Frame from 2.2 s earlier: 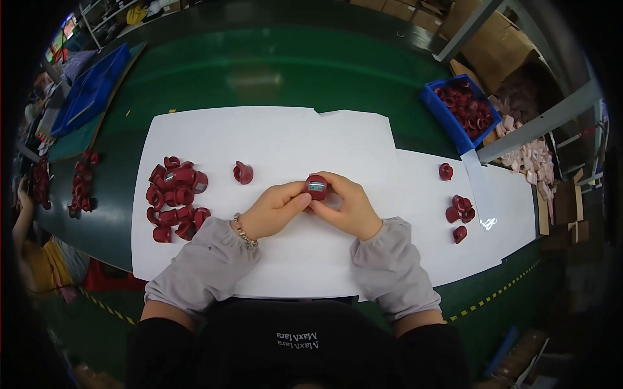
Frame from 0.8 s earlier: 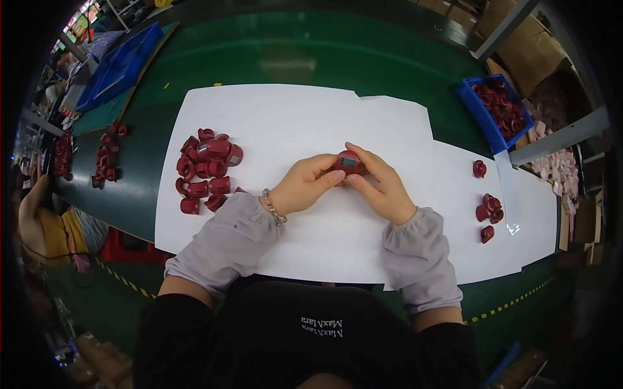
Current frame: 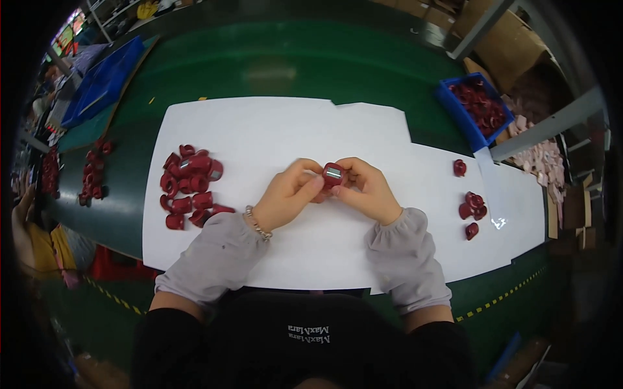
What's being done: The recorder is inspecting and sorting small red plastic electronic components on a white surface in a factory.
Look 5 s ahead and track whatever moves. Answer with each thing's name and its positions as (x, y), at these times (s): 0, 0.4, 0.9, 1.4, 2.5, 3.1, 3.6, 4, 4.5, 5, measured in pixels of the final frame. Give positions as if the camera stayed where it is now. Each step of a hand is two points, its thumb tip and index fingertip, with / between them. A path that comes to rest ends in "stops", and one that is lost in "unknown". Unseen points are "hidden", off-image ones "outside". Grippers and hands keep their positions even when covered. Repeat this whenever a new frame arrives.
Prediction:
red plastic finger counter: (213, 169) (213, 169) (219, 172) (224, 175) (329, 172) (327, 175) (328, 173) (328, 173) (330, 175) (332, 177)
left hand: (319, 184)/(324, 176) (315, 183)/(317, 173) (225, 178)/(229, 164) (231, 178)/(221, 167) (322, 183)/(329, 170) (319, 185)/(331, 175) (319, 185)/(331, 175) (320, 185)/(332, 175) (322, 187)/(334, 177) (322, 186)/(334, 179)
right hand: (339, 187)/(333, 167) (431, 137)/(426, 118) (340, 178)/(336, 165) (334, 181)/(329, 169) (330, 194)/(334, 177) (331, 190)/(325, 162) (333, 189)/(327, 160) (332, 190)/(327, 159) (334, 191)/(327, 160) (335, 191)/(328, 166)

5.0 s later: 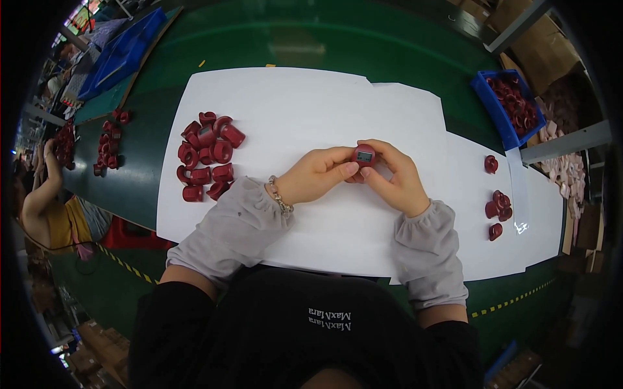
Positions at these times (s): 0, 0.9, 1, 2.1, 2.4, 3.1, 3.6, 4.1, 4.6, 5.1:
red plastic finger counter: (364, 157) (364, 156) (364, 156) (478, 205) stops
red plastic finger counter: (233, 135) (233, 135) (233, 135) (234, 137) (248, 129) (364, 150) (373, 144) (363, 143) (366, 148) (369, 153)
left hand: (354, 165)/(366, 160) (353, 165)/(368, 162) (354, 165)/(368, 161) (238, 132)/(230, 121) (249, 135)/(253, 123) (361, 162)/(359, 144) (359, 151)/(366, 159) (358, 155)/(369, 145) (358, 162)/(370, 151) (360, 167)/(371, 159)
right hand: (366, 172)/(362, 145) (361, 172)/(361, 145) (361, 172)/(361, 145) (390, 137)/(383, 129) (378, 145)/(372, 136) (377, 154)/(371, 135) (382, 154)/(388, 148) (372, 158)/(371, 132) (369, 164)/(366, 136) (372, 167)/(369, 142)

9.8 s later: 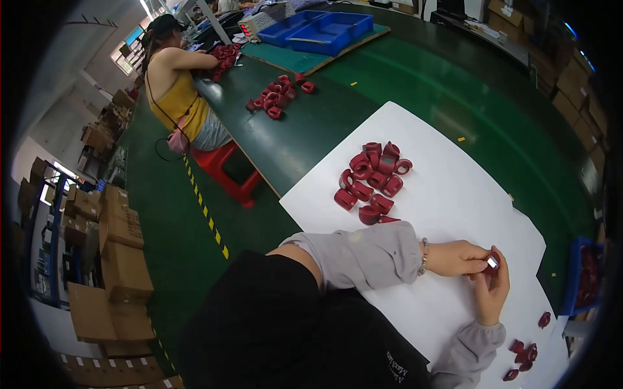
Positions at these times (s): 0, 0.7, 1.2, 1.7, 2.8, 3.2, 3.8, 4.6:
red plastic finger counter: (492, 264) (483, 260) (486, 259) (531, 318) stops
red plastic finger counter: (402, 167) (402, 167) (402, 167) (402, 167) (488, 257) stops
left hand: (484, 267)/(480, 275) (477, 263)/(476, 270) (483, 244)/(485, 254) (469, 225)/(475, 218) (483, 249)/(486, 250) (480, 267)/(485, 262) (484, 249)/(487, 250) (480, 260)/(488, 257)
right hand: (483, 271)/(493, 251) (473, 271)/(488, 251) (483, 272)/(496, 252) (519, 262)/(516, 249) (488, 265)/(494, 253) (488, 268)/(497, 249) (481, 268)/(484, 260) (483, 269)/(494, 246)

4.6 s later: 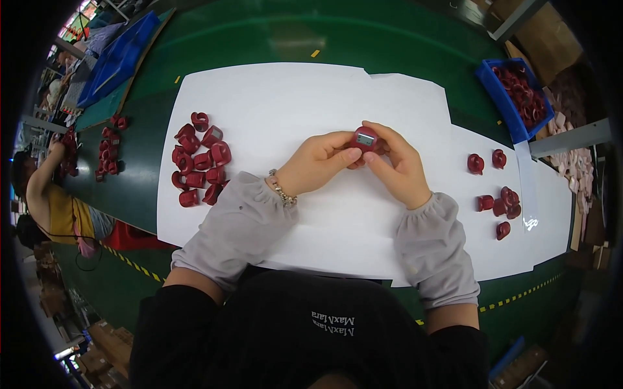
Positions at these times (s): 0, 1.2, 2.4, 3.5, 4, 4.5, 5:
red plastic finger counter: (365, 139) (365, 139) (376, 142) (374, 140) (388, 147) (362, 147) hidden
left hand: (356, 151)/(368, 141) (357, 153)/(369, 144) (366, 148)/(375, 156) (364, 144)/(373, 159) (372, 151)/(380, 161) (347, 136)/(369, 143) (350, 147)/(357, 142)
right hand: (368, 158)/(365, 126) (368, 158)/(364, 127) (380, 156)/(377, 132) (380, 154)/(375, 129) (387, 159)/(385, 136) (365, 166)/(365, 131) (432, 129)/(419, 100)

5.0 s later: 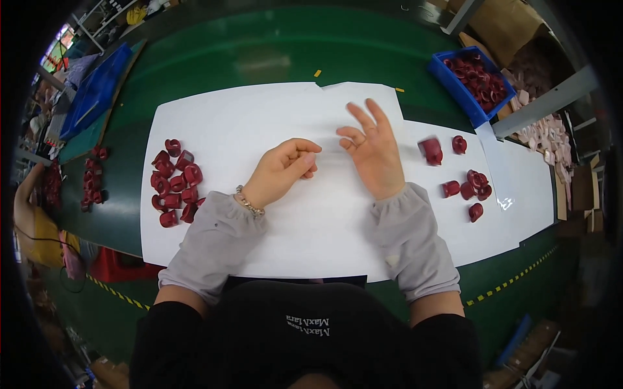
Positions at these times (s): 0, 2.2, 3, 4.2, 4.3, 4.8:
red plastic finger counter: (172, 147) (324, 146) hidden hidden hidden hidden
red plastic finger counter: (193, 174) (193, 174) (193, 174) (319, 142) (325, 138) (325, 141)
left hand: (309, 154)/(317, 149) (320, 157)/(329, 144) (318, 153)/(320, 148) (308, 139)/(313, 131) (311, 142)/(313, 133) (319, 156)/(328, 145)
right hand: (381, 125)/(369, 102) (328, 163)/(323, 127) (404, 107)/(398, 88) (332, 152)/(328, 133) (336, 148)/(333, 136) (331, 156)/(327, 132)

